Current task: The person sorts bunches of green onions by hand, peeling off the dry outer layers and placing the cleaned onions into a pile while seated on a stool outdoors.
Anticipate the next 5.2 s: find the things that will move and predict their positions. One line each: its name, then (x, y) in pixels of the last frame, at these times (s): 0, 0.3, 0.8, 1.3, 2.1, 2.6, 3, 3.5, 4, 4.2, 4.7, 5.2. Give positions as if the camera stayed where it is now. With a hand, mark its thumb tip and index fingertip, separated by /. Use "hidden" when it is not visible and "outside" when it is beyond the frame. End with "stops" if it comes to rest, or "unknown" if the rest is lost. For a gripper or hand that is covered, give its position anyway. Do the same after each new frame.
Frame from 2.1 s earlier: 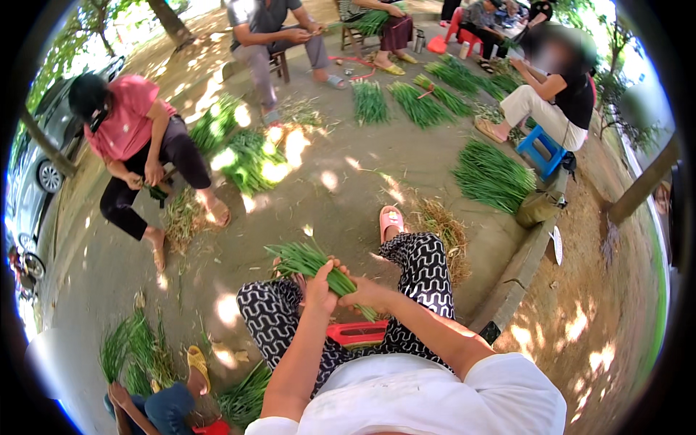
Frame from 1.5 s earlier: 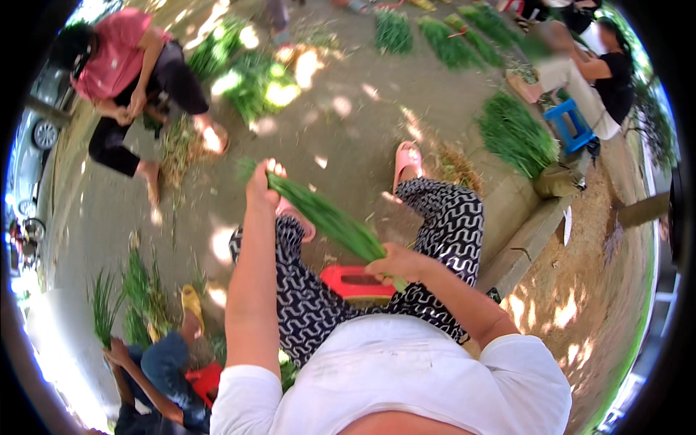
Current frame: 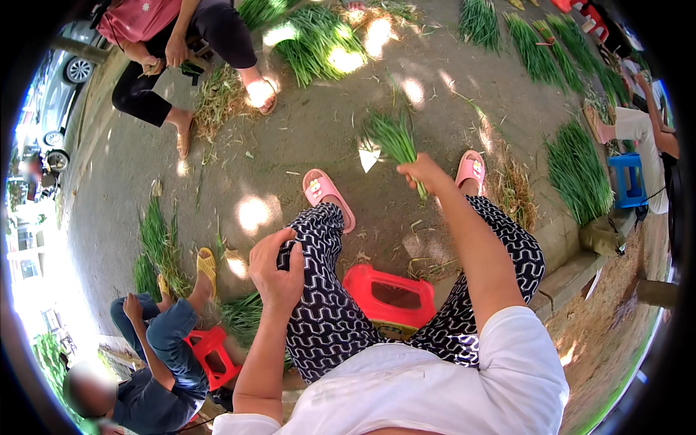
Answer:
bunch of green onions: (400, 147) (395, 113) (397, 183) (396, 178) (356, 125) (338, 106) (410, 128) (427, 133) (432, 140) (430, 140) (400, 119) (397, 114)
left hand: (293, 247)/(288, 233) (295, 249)/(289, 236) (406, 277)/(410, 255) (406, 269)/(405, 250) (392, 136)/(394, 121) (367, 112)/(386, 118) (415, 156)/(419, 156) (430, 162)/(429, 169) (441, 172)/(434, 174) (436, 173)/(431, 174) (404, 146)/(386, 155) (402, 144)/(379, 155)
right hand: (397, 169)/(404, 170) (394, 145)/(401, 146) (405, 231)/(409, 233) (402, 220)/(407, 223) (394, 212)/(407, 211) (397, 220)/(402, 209) (487, 125)/(487, 115) (526, 125)/(524, 118) (505, 127)/(507, 103) (506, 126)/(504, 109) (486, 143)/(485, 132) (483, 147)/(482, 128)

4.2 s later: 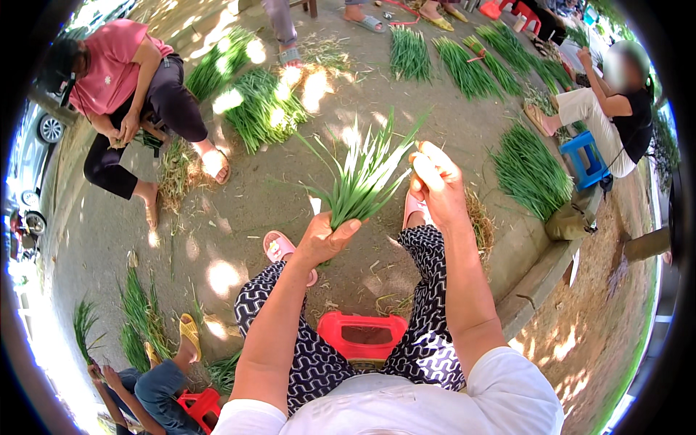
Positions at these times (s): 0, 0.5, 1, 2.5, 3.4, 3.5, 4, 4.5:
bunch of green onions: (352, 191) (324, 178) (320, 174) (338, 189) (365, 218) stops
left hand: (360, 221)/(361, 221) (330, 202)/(320, 212) (327, 201)/(313, 213) (339, 219)/(335, 215) (349, 239)/(347, 225) (348, 238)/(347, 225) (349, 238)/(343, 228) (347, 237)/(340, 229)
right hand: (417, 161)/(415, 145) (406, 181)/(405, 170) (403, 185)/(399, 168) (437, 150)/(431, 140) (460, 141)/(453, 135) (472, 138)/(465, 129) (450, 155)/(443, 137) (439, 159)/(436, 159)

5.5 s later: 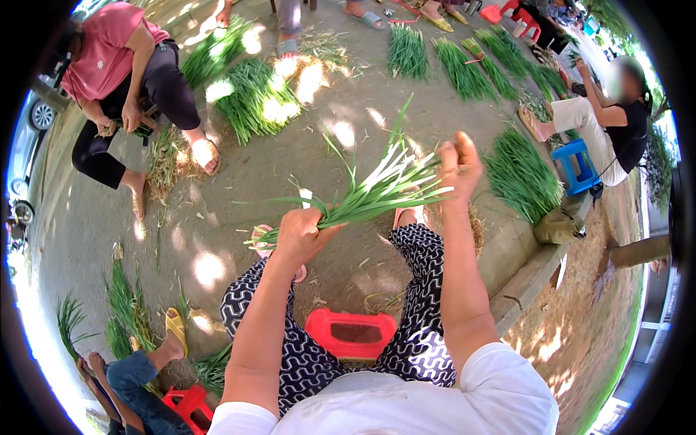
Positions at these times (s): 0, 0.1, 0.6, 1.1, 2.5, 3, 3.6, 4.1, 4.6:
bunch of green onions: (359, 202) (355, 201) (355, 201) (365, 208) (326, 192) (326, 193) (309, 205) stops
left hand: (342, 223)/(331, 217) (339, 224)/(330, 212) (340, 223)/(323, 221) (343, 228)/(337, 219) (236, 181)/(241, 186) (241, 187)/(249, 184) (227, 190)/(238, 185) (191, 316)/(193, 312) (256, 376)/(255, 374)
right hand: (446, 144)/(454, 133) (458, 143)/(466, 134) (459, 143)/(460, 136) (465, 141)/(460, 133) (327, 204)/(332, 202) (332, 225)/(337, 227) (364, 232)/(377, 224) (389, 202)/(390, 193) (406, 210)/(405, 210)

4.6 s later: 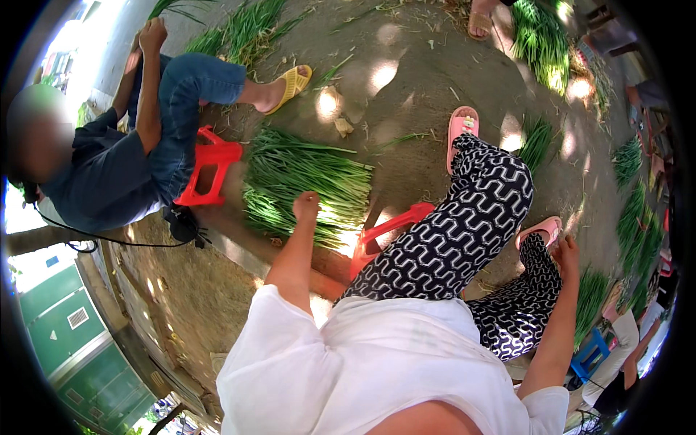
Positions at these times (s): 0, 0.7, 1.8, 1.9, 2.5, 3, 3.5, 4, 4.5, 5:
bunch of green onions: hidden hidden hidden hidden (293, 184) (283, 195) (273, 205) (220, 229) (215, 70) hidden
left hand: (314, 196)/(313, 192) (342, 195)/(347, 184) (339, 205)/(339, 205) (338, 203)/(339, 204) (324, 201)/(332, 195) (301, 199)/(301, 194) (279, 201)/(280, 195) (216, 199)/(216, 192) (183, 5)/outside unknown
right hand: (561, 239)/(561, 238) (566, 262)/(568, 256) (557, 262)/(561, 253) (555, 261)/(559, 252) (550, 252)/(552, 243) (548, 250)/(552, 240) (546, 247)/(552, 236) (544, 244)/(550, 230) (543, 242)/(548, 232) (571, 249)/(568, 240)

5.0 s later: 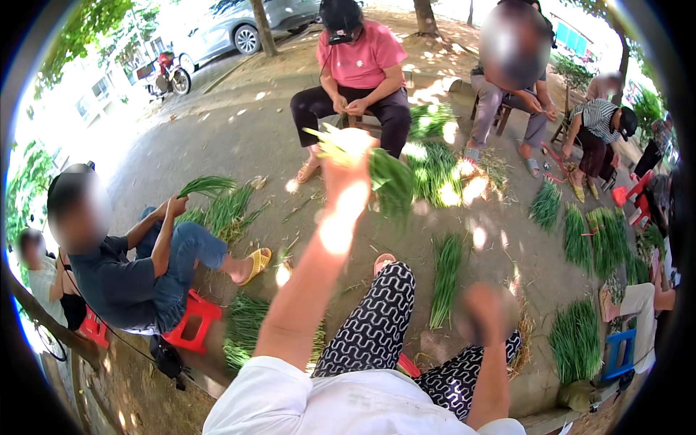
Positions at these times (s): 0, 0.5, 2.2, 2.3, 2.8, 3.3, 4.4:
bunch of green onions: (378, 169) (469, 288) (443, 217) (436, 214) (449, 217) (479, 252) (459, 226)
left hand: (366, 140)/(368, 138) (478, 316)/(487, 307) (464, 230)/(466, 222) (464, 230)/(465, 220) (470, 244)/(474, 236) (483, 277)/(489, 273) (475, 245)/(479, 239)
right hand: (472, 292)/(471, 289) (492, 278)/(463, 277) (487, 252)/(477, 253) (477, 253)/(470, 252) (487, 253)/(479, 253) (483, 256)/(475, 262) (467, 264)/(463, 276)

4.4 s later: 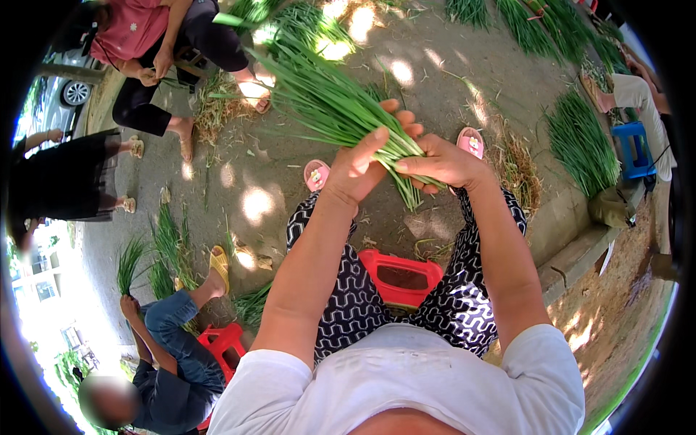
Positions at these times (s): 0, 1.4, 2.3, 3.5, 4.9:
bunch of green onions: (348, 111) (333, 113) (332, 103) (321, 117) (317, 114)
left hand: (390, 129)/(394, 110) (381, 113)/(382, 102) (398, 122)/(396, 111) (358, 110)/(364, 101) (359, 111)/(363, 102)
right hand: (396, 162)/(402, 174) (415, 131)/(411, 130) (412, 134)/(398, 106) (525, 121)/(523, 107) (495, 101)/(501, 93)

